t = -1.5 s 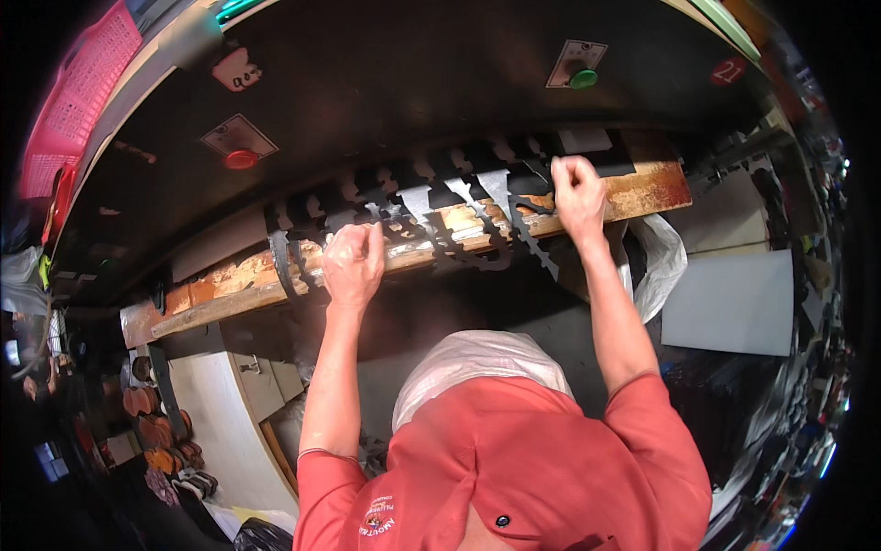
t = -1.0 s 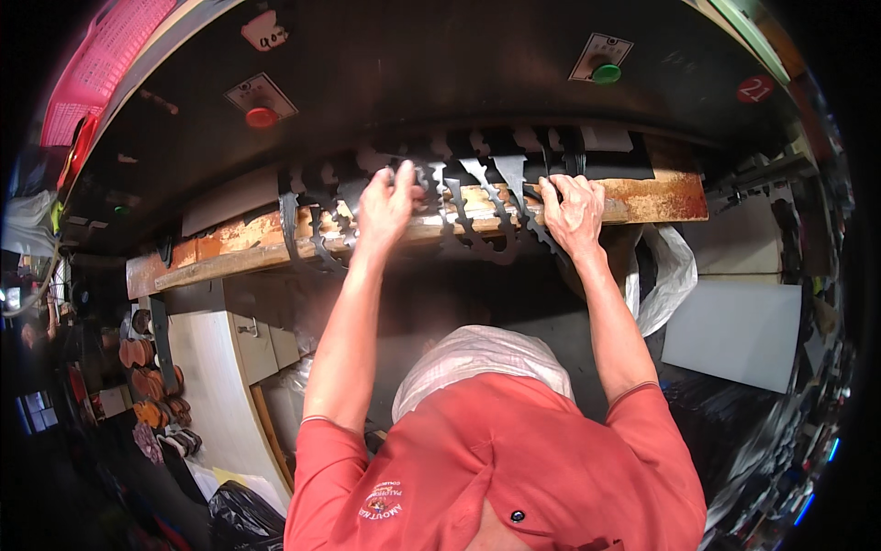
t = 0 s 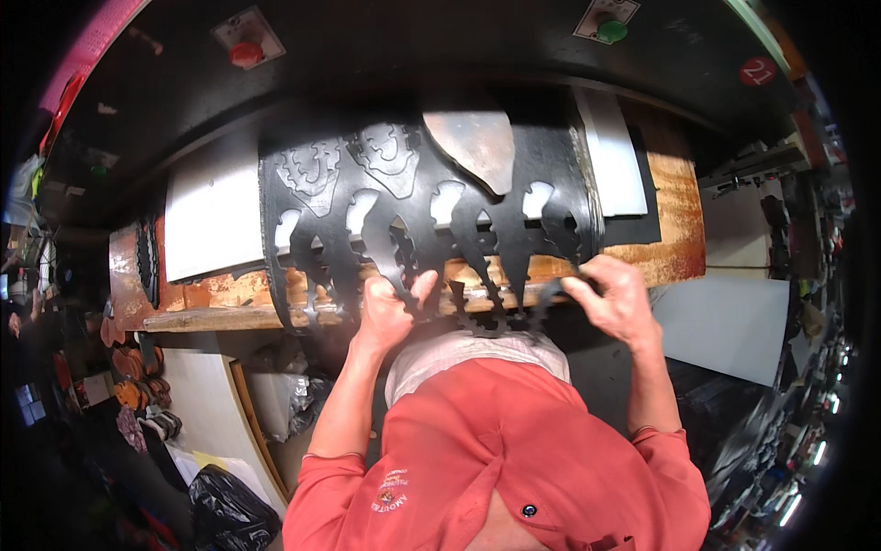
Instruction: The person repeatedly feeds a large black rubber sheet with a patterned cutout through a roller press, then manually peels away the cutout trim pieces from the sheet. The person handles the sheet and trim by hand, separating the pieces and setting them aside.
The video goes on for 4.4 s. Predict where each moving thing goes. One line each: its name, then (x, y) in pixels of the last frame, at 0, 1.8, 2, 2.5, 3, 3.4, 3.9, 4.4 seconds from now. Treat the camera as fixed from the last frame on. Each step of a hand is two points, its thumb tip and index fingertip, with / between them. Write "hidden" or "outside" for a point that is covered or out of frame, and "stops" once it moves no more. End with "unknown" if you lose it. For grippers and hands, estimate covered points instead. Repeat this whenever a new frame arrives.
sole-shaped metal cutting die: (472, 145) (509, 84) (514, 94) (511, 101) (517, 109) (513, 115) (529, 133) hidden
worn wooden sliding press table: (420, 282) (433, 308) (433, 308) (433, 308) (433, 308) (433, 308) (429, 295) (446, 267)
left hand: (430, 278)/(418, 299) (434, 142)/(428, 111) (430, 144)/(427, 109) (425, 149)/(427, 111) (422, 149)/(423, 112) (409, 149)/(417, 116) (436, 281)/(439, 283) (437, 266)/(435, 271)
right hand: (570, 283)/(581, 275) (510, 135)/(523, 89) (515, 148)/(532, 96) (520, 151)/(535, 106) (524, 159)/(557, 119) (526, 163)/(551, 134) (542, 143)/(564, 120) (606, 179)/(607, 180)

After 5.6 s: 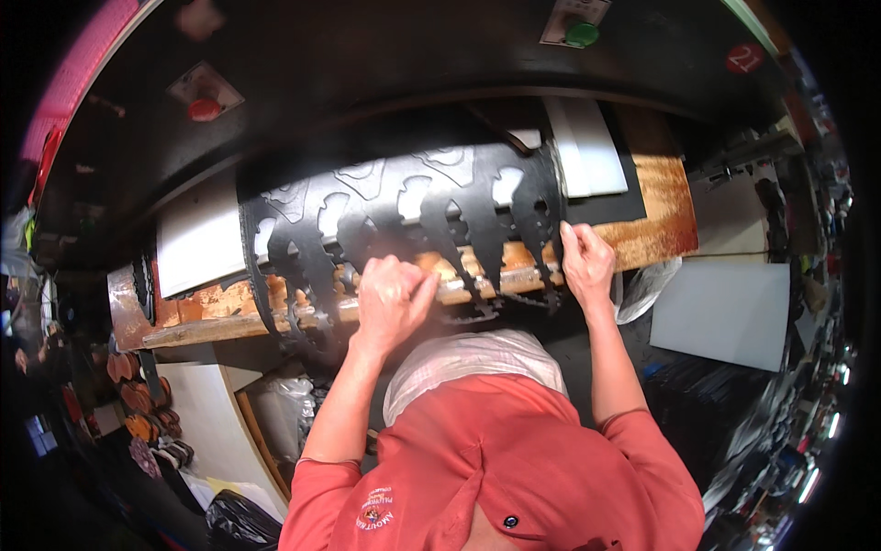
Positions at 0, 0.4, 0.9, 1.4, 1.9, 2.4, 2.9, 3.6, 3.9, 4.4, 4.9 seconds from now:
large black rubber sheet with cutouts: (399, 193) (393, 170) (393, 170) (393, 170) (393, 170) (372, 168) (373, 167) (359, 179) (352, 175) (339, 171) (341, 159)
sole-shaped metal cutting die: (509, 127) (500, 95) (488, 74) (530, 62) (599, 114) (550, 114) stops
bunch of notched black rubber trim pieces: hidden hidden hidden hidden hidden (289, 170) (282, 162) (309, 141) (292, 134) (296, 124) (444, 32)
worn wooden sliding press table: (413, 275) (377, 273) (300, 266) stops
left hand: (434, 277)/(420, 286) (443, 287)/(431, 294) (436, 127)/(431, 102) (456, 124)/(446, 91) (270, 203)/(247, 189) (249, 211)/(256, 210) (250, 198)/(268, 191) (279, 181)/(287, 177) (283, 181)/(284, 176) (271, 181)/(278, 170) (278, 202)/(252, 186)
right hand: (565, 227)/(568, 240) (500, 125)/(531, 78) (494, 129)/(514, 79) (544, 94)/(544, 73) (596, 152)/(615, 122) (450, 133)/(451, 113) (284, 202)/(286, 184) (315, 140)/(308, 149) (305, 124)/(301, 115) (312, 124)/(317, 129) (457, 69)/(455, 81)

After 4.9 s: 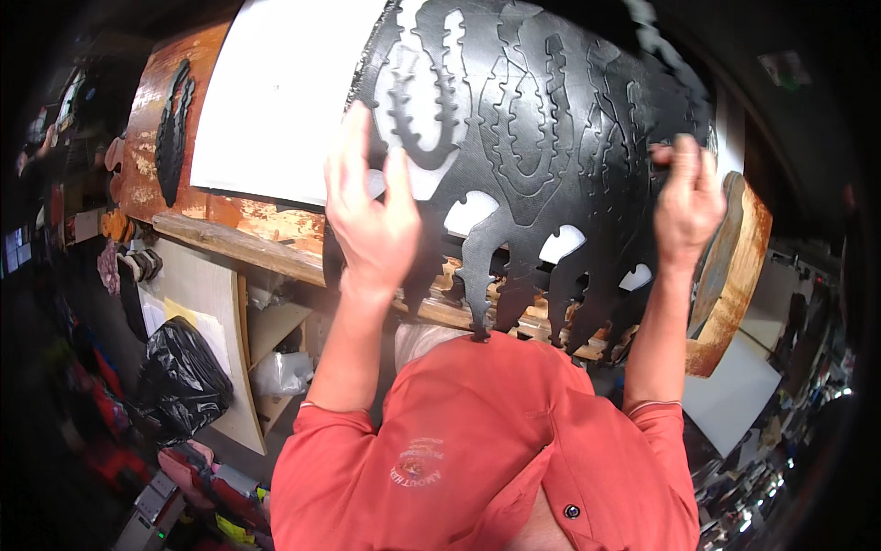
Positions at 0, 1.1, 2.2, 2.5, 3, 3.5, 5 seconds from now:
large black rubber sheet with cutouts: (512, 152) (522, 158) (527, 158) (529, 158) (529, 164) (523, 170) (542, 178)
bunch of notched black rubber trim pieces: (674, 76) (517, 101) (605, 64) (549, 80) (542, 90) (741, 132) (642, 144)
left hand: (406, 156)/(376, 116) (479, 126)/(492, 143) (526, 137)/(509, 118) (519, 133)/(517, 125) (505, 124)/(519, 130) (456, 114)/(459, 101) (596, 205)/(586, 167)
right hand: (678, 143)/(663, 144) (518, 160)/(526, 157) (613, 118)/(609, 118) (552, 142)/(560, 139) (522, 147)/(542, 137) (746, 156)/(727, 156) (650, 200)/(637, 193)

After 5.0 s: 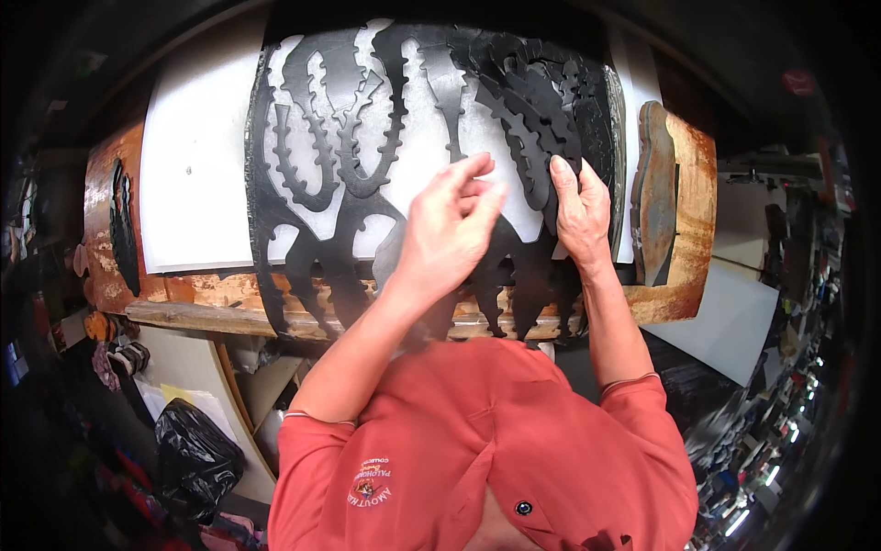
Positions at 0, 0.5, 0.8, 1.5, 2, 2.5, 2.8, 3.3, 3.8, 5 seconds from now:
bunch of notched black rubber trim pieces: (537, 110) (539, 107) (560, 105) (696, 90) (641, 111) (664, 123) (668, 122) (523, 144) (684, 124) (588, 115)
left hand: (487, 187)/(472, 154) (537, 190)/(523, 174) (509, 173)/(515, 175) (486, 165)/(494, 161) (471, 162)/(452, 125) (571, 175)/(546, 130) (565, 168)/(578, 156) (539, 167)/(553, 167) (540, 186)/(529, 176) (547, 163)/(544, 149)
right hand: (553, 162)/(542, 160) (551, 165)/(533, 167) (570, 158)/(561, 166) (713, 91)/(696, 94) (648, 134)/(632, 135) (696, 151)/(670, 148) (680, 154)/(667, 148) (544, 211)/(562, 179) (684, 159)/(676, 158) (584, 161)/(591, 164)

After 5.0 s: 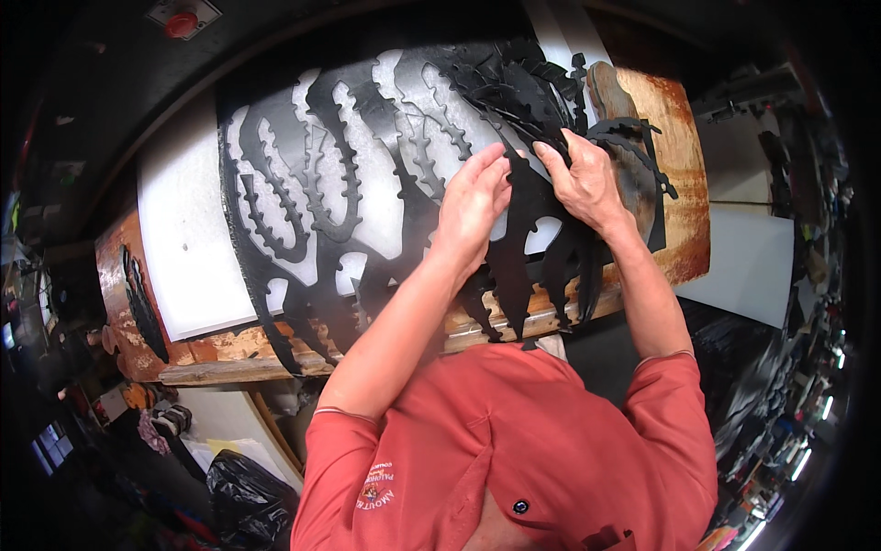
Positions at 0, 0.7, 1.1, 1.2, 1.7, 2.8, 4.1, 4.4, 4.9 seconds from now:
bunch of notched black rubber trim pieces: (530, 99) (540, 91) (587, 82) (594, 72) (591, 61) (572, 76) (598, 107) (593, 112) (570, 110)
left hand: (497, 161)/(497, 147) (544, 148)/(541, 132) (523, 141)/(526, 147) (520, 141)/(523, 145) (517, 141)/(519, 141) (577, 170)/(565, 178) (559, 125)/(556, 130) (550, 134)/(550, 133) (548, 139)/(549, 134)
right hand: (538, 147)/(548, 148) (556, 129)/(551, 136) (605, 92)/(601, 112) (613, 84)/(608, 102) (614, 50)/(611, 56) (595, 69)/(593, 74) (617, 92)/(611, 102) (620, 105)/(604, 113) (575, 133)/(570, 129)

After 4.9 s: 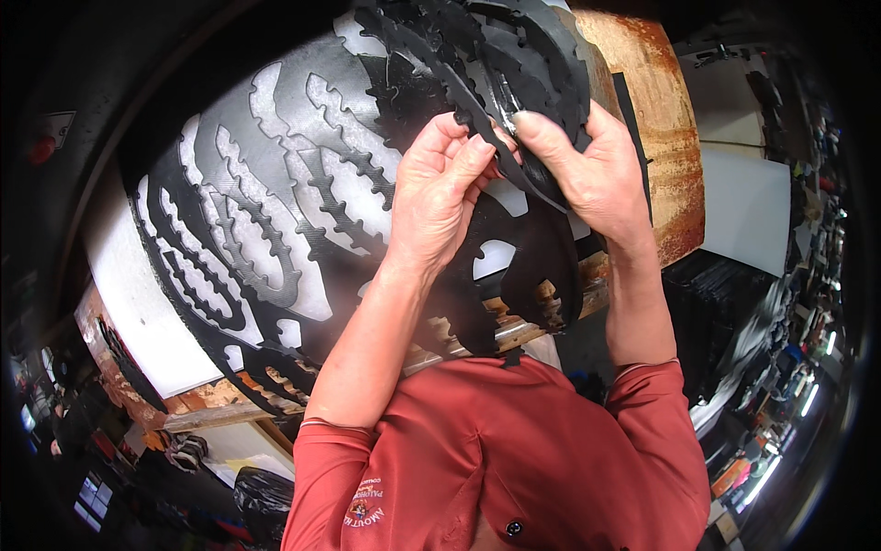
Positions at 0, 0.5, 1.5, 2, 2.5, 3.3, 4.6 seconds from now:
bunch of notched black rubber trim pieces: (509, 90) (457, 102) (574, 40) (445, 163) (456, 124) (463, 97) (487, 105)
left hand: (481, 137)/(485, 126) (410, 131)/(437, 164) (374, 193)/(418, 177) (443, 182)/(458, 156) (452, 178)/(473, 164) (434, 172)/(441, 149) (480, 282)/(417, 214)
right hand: (518, 125)/(513, 116) (502, 136)/(514, 124) (592, 67)/(589, 63) (474, 250)/(480, 186) (477, 191)/(476, 169) (472, 175)/(485, 138) (587, 189)/(581, 167)

